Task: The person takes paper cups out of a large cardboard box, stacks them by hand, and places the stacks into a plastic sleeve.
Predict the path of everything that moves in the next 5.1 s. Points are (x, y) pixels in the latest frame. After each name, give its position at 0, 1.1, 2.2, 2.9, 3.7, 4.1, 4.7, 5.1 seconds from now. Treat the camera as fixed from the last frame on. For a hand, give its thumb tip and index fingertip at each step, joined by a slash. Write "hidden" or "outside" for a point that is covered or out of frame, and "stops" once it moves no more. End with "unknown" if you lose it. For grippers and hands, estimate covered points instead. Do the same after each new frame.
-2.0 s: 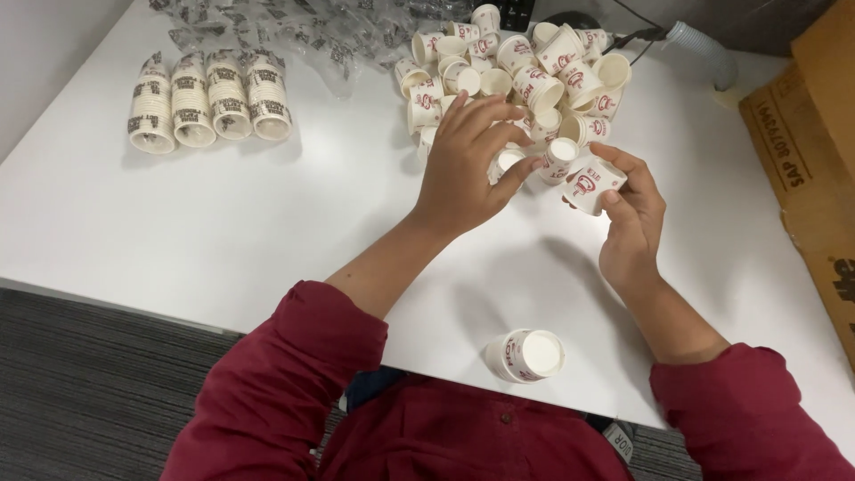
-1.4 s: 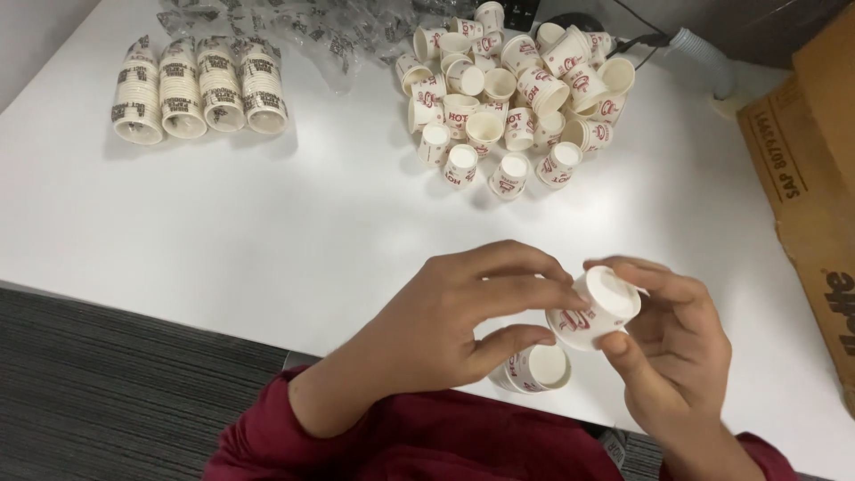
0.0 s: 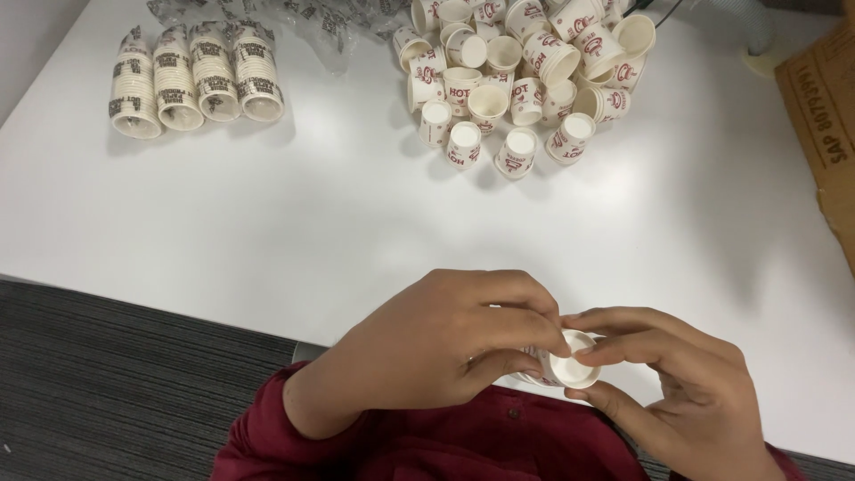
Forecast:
white paper cup with red print: (566, 358) (550, 352) (550, 352) (550, 352) (550, 352) (550, 352) (550, 352) hidden
white paper cup with red print: (516, 152) (516, 152) (527, 163) (564, 136) (562, 177) (557, 178) (604, 329) (585, 369)
left hand: (541, 372)/(566, 352) (516, 222)/(521, 152) (513, 195)/(517, 128) (511, 194)/(508, 133) (537, 202)/(533, 189) (533, 209)/(548, 208) (562, 344)/(597, 325) (551, 379)/(579, 369)
right hand: (573, 390)/(583, 355) (559, 233)/(563, 169) (523, 180)/(542, 164) (560, 152)/(588, 143) (578, 181)/(597, 139) (557, 195)/(561, 150) (603, 358)/(626, 287) (585, 396)/(607, 354)

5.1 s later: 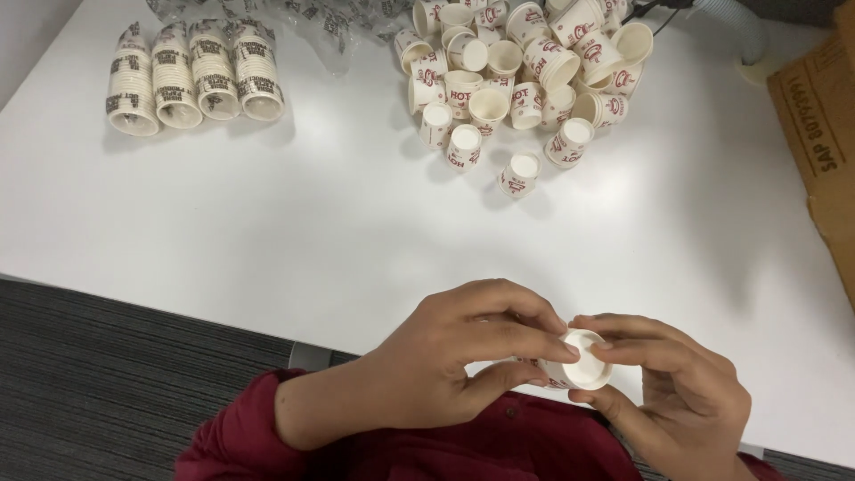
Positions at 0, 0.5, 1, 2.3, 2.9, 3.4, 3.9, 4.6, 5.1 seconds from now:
white paper cup with red print: (576, 359) (576, 363) (557, 352) (540, 332) (540, 332) hidden hidden hidden hidden
white paper cup with red print: (518, 174) (518, 174) (518, 174) (526, 167) (567, 261) (581, 361) (573, 356) (553, 341) (545, 334)
stack of nested paper cups: (541, 373) (541, 373) (541, 373) (541, 373) (541, 373) hidden hidden (537, 346) (534, 336)
left hand: (542, 370)/(571, 359) (545, 377)/(562, 360) (529, 364)/(551, 353) (519, 175)/(528, 144) (548, 278)/(568, 227) (554, 377)/(569, 361) (549, 379)/(562, 352) (523, 368)/(571, 314) (517, 366)/(567, 303)
right hand: (574, 387)/(597, 345) (574, 388)/(592, 356) (561, 380)/(571, 351) (527, 179)/(532, 151) (587, 275)/(601, 229) (589, 369)/(606, 339) (582, 368)/(593, 341) (552, 368)/(573, 329) (544, 368)/(587, 290)

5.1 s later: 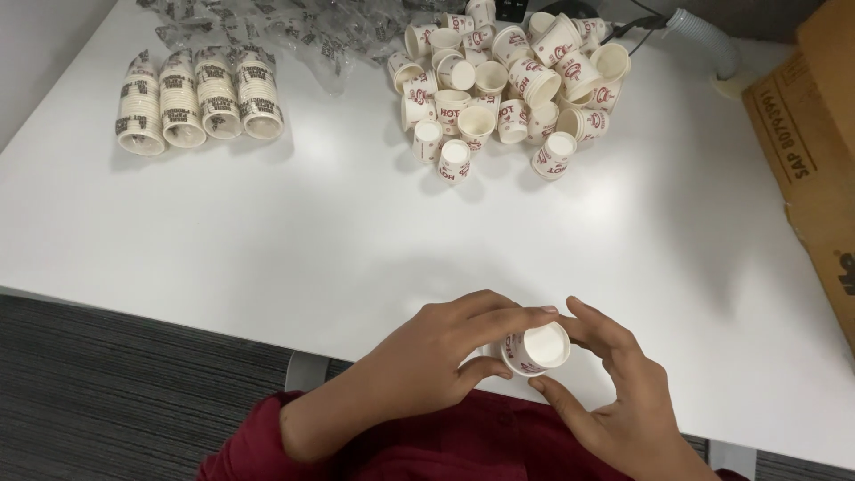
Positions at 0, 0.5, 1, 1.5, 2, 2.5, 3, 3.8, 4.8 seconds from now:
white paper cup with red print: (553, 155) (553, 155) (553, 155) (556, 179) (550, 207) (585, 206) (567, 247) (597, 342) (551, 363)
white paper cup with red print: hidden hidden hidden hidden (519, 224) (509, 249) (501, 261) stops
left hand: (511, 374)/(556, 313) (489, 375)/(497, 236) (494, 221)/(486, 157) (540, 212)/(523, 161) (527, 243)/(521, 195) (499, 280)/(502, 233) (533, 291)/(532, 227) (553, 343)/(583, 286) (539, 387)/(547, 347)
right hand: (538, 380)/(576, 304) (560, 396)/(606, 273) (547, 210)/(566, 151) (542, 200)/(549, 166) (537, 229)/(547, 186) (584, 217)/(579, 174) (564, 267)/(587, 206) (591, 355)/(608, 296) (563, 381)/(566, 341)

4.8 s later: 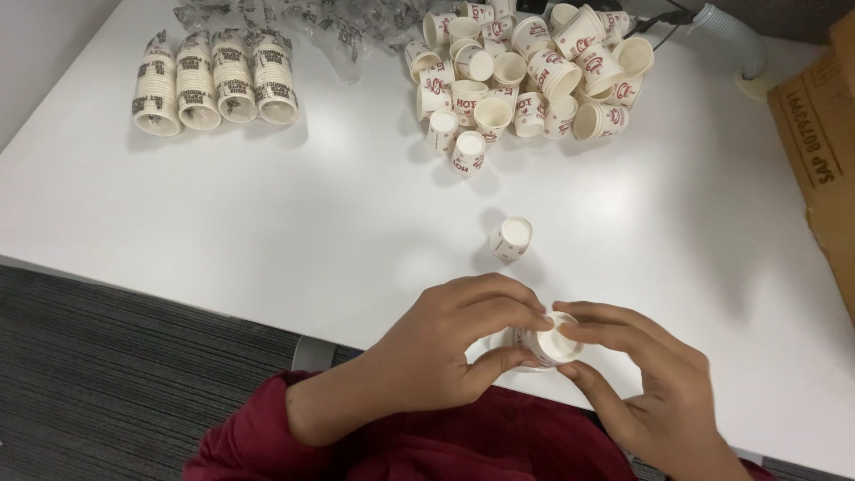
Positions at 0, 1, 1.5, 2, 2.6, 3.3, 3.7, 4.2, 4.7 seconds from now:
white paper cup with red print: (510, 239) (510, 239) (510, 239) (510, 239) (536, 222) (627, 296) (595, 323) (587, 345) (561, 339)
left hand: (539, 365)/(548, 326) (523, 366)/(543, 302) (502, 368)/(515, 307) (478, 301)/(481, 233) (503, 284)/(510, 222) (557, 405)/(587, 361) (558, 344)/(577, 297) (559, 363)/(578, 336) (542, 366)/(552, 337)
right hand: (564, 362)/(569, 322) (552, 365)/(563, 308) (517, 365)/(529, 285) (568, 326)/(548, 253) (571, 298)/(562, 243) (610, 319)/(631, 251) (584, 350)/(596, 277) (569, 377)/(593, 316) (549, 374)/(564, 318)

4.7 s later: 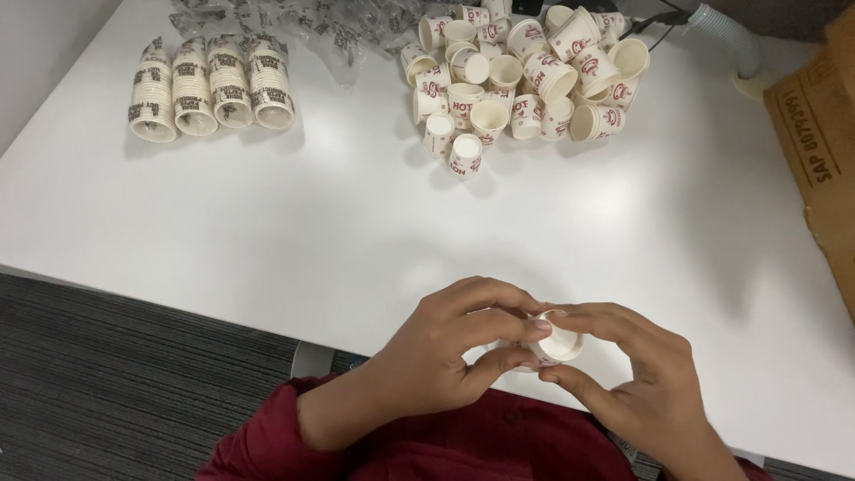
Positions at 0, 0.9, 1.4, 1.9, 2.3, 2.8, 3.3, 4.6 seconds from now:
clear printed plastic sleeve: hidden hidden (304, 31) (304, 31) (304, 31) (319, 47) (368, 98) (495, 278)
left hand: (537, 366)/(545, 337) (511, 363)/(509, 315) (490, 369)/(502, 303) (408, 195)/(389, 135) (388, 113)/(354, 76) (381, 103)/(350, 93) (423, 152)/(419, 147) (454, 282)/(443, 237)
right hand: (545, 375)/(558, 317) (502, 364)/(510, 311) (505, 387)/(513, 294) (578, 278)/(556, 233) (455, 208)/(444, 191) (461, 208)/(449, 190) (455, 188)/(443, 125) (590, 283)/(570, 268)

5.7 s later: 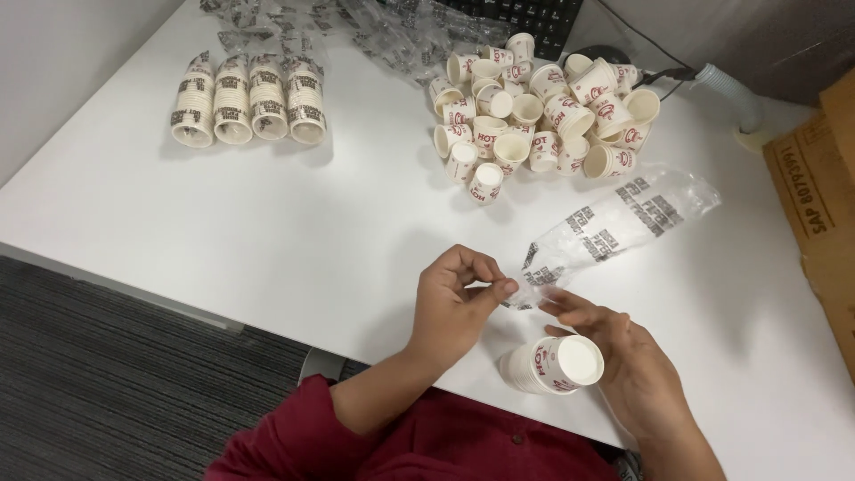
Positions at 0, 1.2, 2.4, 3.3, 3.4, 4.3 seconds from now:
white paper cup with red print: (569, 362) (569, 362) (664, 373) (584, 363) (573, 373) (548, 342)
stack of nested paper cups: (550, 366) (550, 366) (634, 379) (609, 403) (601, 410) (580, 398)
clear printed plastic sleeve: (611, 231) (568, 263) (496, 294) (536, 254) (547, 259) (543, 250)
left hand: (511, 285)/(493, 279) (515, 324)/(499, 298) (459, 326)/(506, 301) (537, 327)/(538, 324) (540, 330)/(541, 327) (565, 369)/(563, 358)
right hand: (622, 311)/(560, 323) (547, 337)/(570, 302) (575, 402)/(585, 355) (620, 464)/(610, 386) (621, 470)/(602, 388) (570, 441)/(611, 350)

